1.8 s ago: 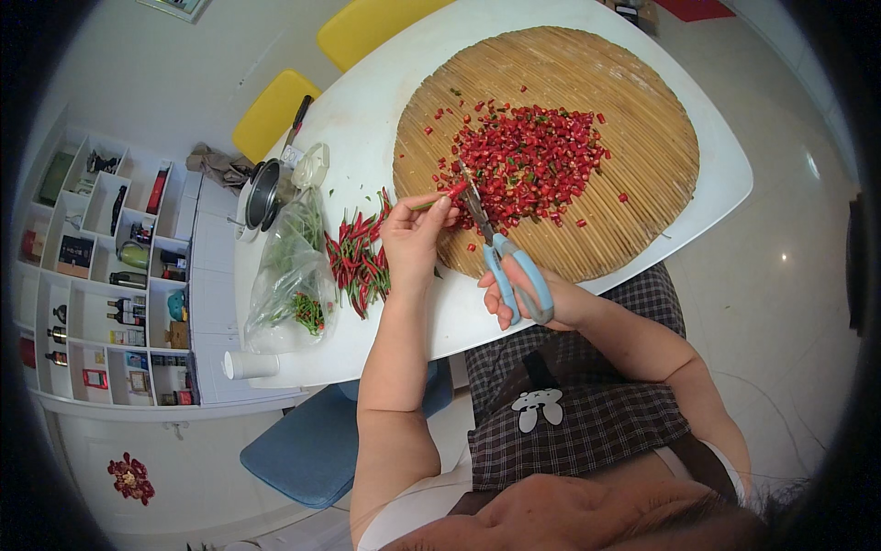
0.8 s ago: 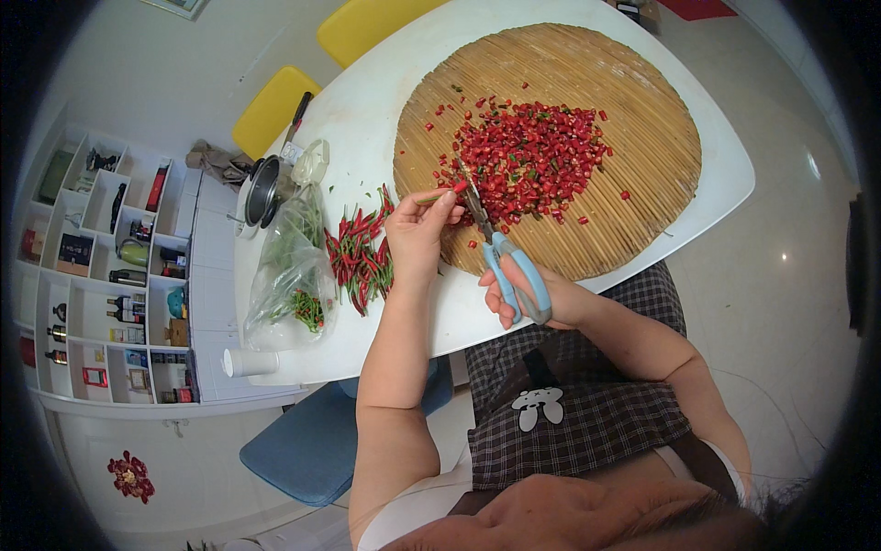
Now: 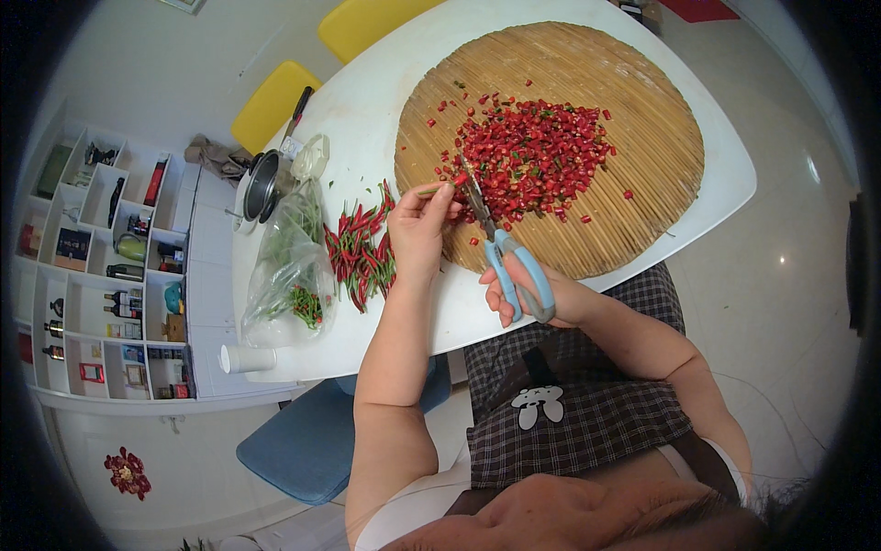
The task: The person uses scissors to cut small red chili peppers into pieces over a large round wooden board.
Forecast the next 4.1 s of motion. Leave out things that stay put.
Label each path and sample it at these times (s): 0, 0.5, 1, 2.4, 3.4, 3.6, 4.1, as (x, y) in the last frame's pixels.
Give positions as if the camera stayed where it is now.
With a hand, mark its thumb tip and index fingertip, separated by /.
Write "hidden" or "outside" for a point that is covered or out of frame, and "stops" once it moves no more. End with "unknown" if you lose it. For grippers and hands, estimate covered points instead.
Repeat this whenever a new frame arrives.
small red chili pepper: (452, 185) (451, 188) (449, 185) (299, 310) hidden hidden hidden
small red chili pepper: hidden hidden hidden hidden (354, 203) (355, 203) (434, 170)
left hand: (447, 189)/(447, 184) (449, 190)/(451, 184) (446, 185)/(446, 183) (308, 309)/(302, 308) (351, 198)/(350, 202) (347, 197)/(346, 201) (419, 189)/(418, 183)

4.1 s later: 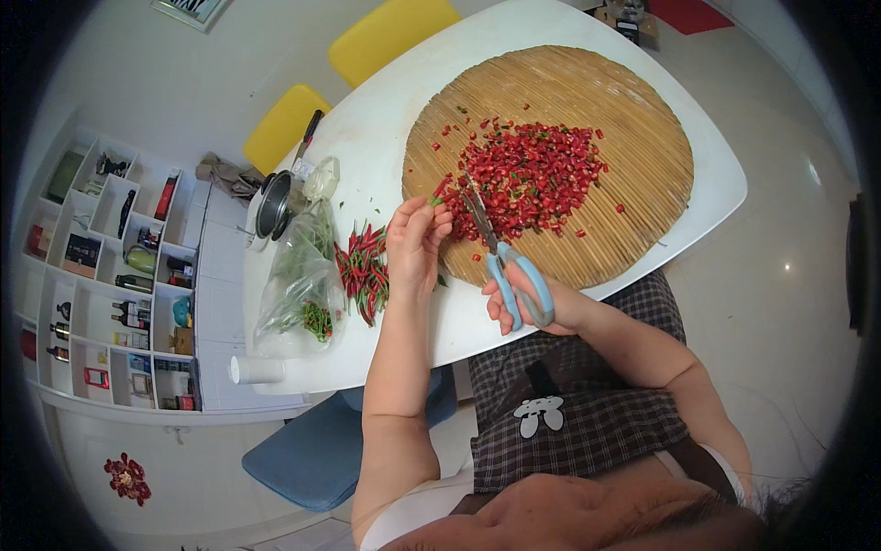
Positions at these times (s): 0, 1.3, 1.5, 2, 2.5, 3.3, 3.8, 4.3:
small red chili pepper: (439, 190) (450, 205) (449, 206) (453, 207) (453, 207) (454, 206) (452, 207) (372, 261)
left hand: (425, 208)/(424, 203) (432, 210)/(439, 211) (430, 209)/(437, 210) (436, 209)/(444, 209) (441, 210)/(445, 210) (443, 208)/(449, 208) (442, 208)/(449, 212) (366, 271)/(365, 263)

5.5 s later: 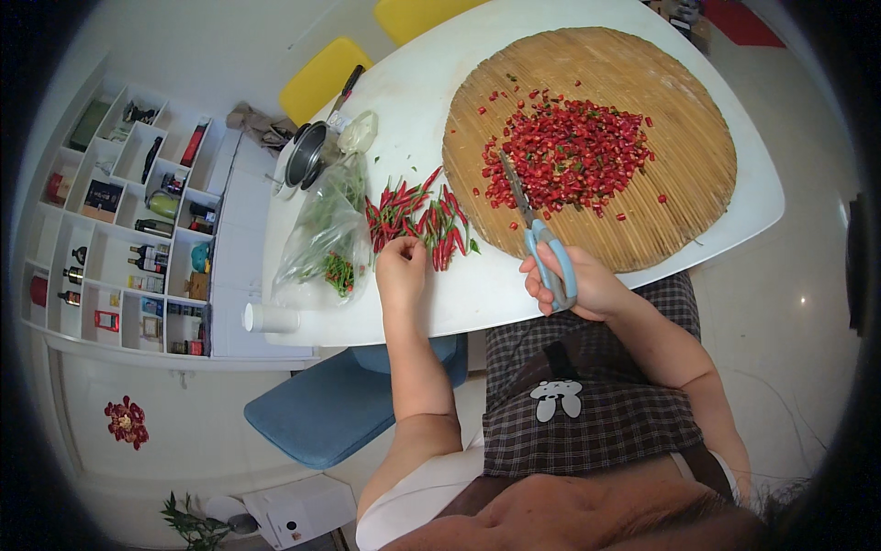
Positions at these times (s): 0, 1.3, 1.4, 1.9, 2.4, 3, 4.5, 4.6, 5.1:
small red chili pepper: (414, 236) (509, 169) (508, 169) (506, 165) (514, 170) (509, 168) stops
left hand: (422, 244)/(417, 246) (493, 179)/(490, 175) (492, 179)/(489, 175) (491, 177)/(486, 172) (500, 182)/(496, 175) (498, 181)/(495, 174) stops

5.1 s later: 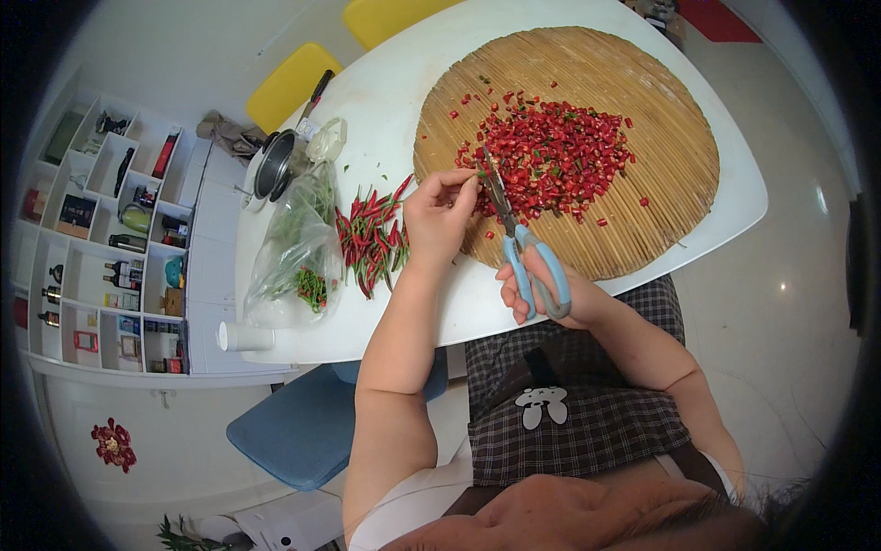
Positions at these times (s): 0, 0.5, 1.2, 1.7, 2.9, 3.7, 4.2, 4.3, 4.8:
small red chili pepper: (482, 172) (484, 176) (298, 289) hidden hidden hidden hidden hidden hidden
small red chili pepper: hidden hidden hidden (381, 245) (473, 183) stops
left hand: (474, 182)/(472, 175) (476, 182)/(473, 177) (307, 288)/(299, 287) (385, 256)/(381, 255) (452, 194)/(453, 192) (462, 195)/(461, 191) stops

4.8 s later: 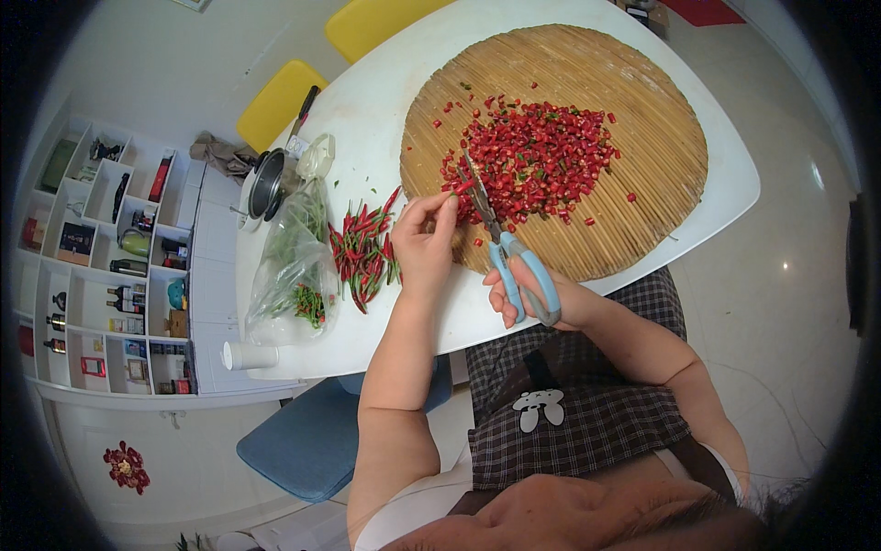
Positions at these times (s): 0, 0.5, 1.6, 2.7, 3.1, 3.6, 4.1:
pile of whole red chilies: (365, 248) (365, 248) (365, 248) (365, 248) (383, 250) (408, 253) (389, 240)
left hand: (453, 203)/(451, 196) (455, 201)/(453, 194) (458, 200)/(455, 190) (362, 262)/(349, 250) (353, 231)/(345, 223) (390, 215)/(380, 199) (397, 208)/(401, 200)

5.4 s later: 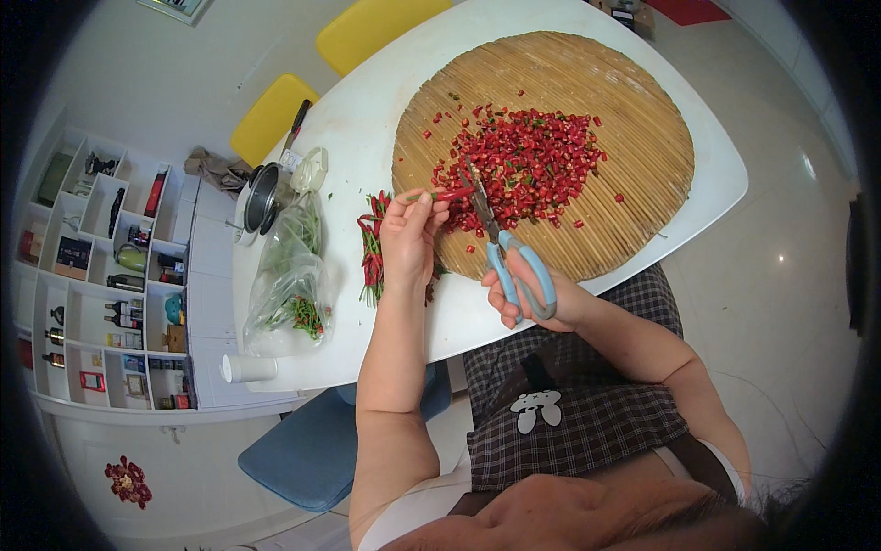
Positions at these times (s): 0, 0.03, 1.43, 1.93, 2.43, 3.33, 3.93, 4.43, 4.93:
left hand: (424, 197)/(421, 191) (423, 197)/(421, 191) (431, 196)/(428, 189) (430, 194)/(427, 190) (436, 194)/(432, 189) (439, 196)/(435, 190) (437, 194)/(433, 190) (441, 196)/(438, 191) (446, 197)/(441, 192)

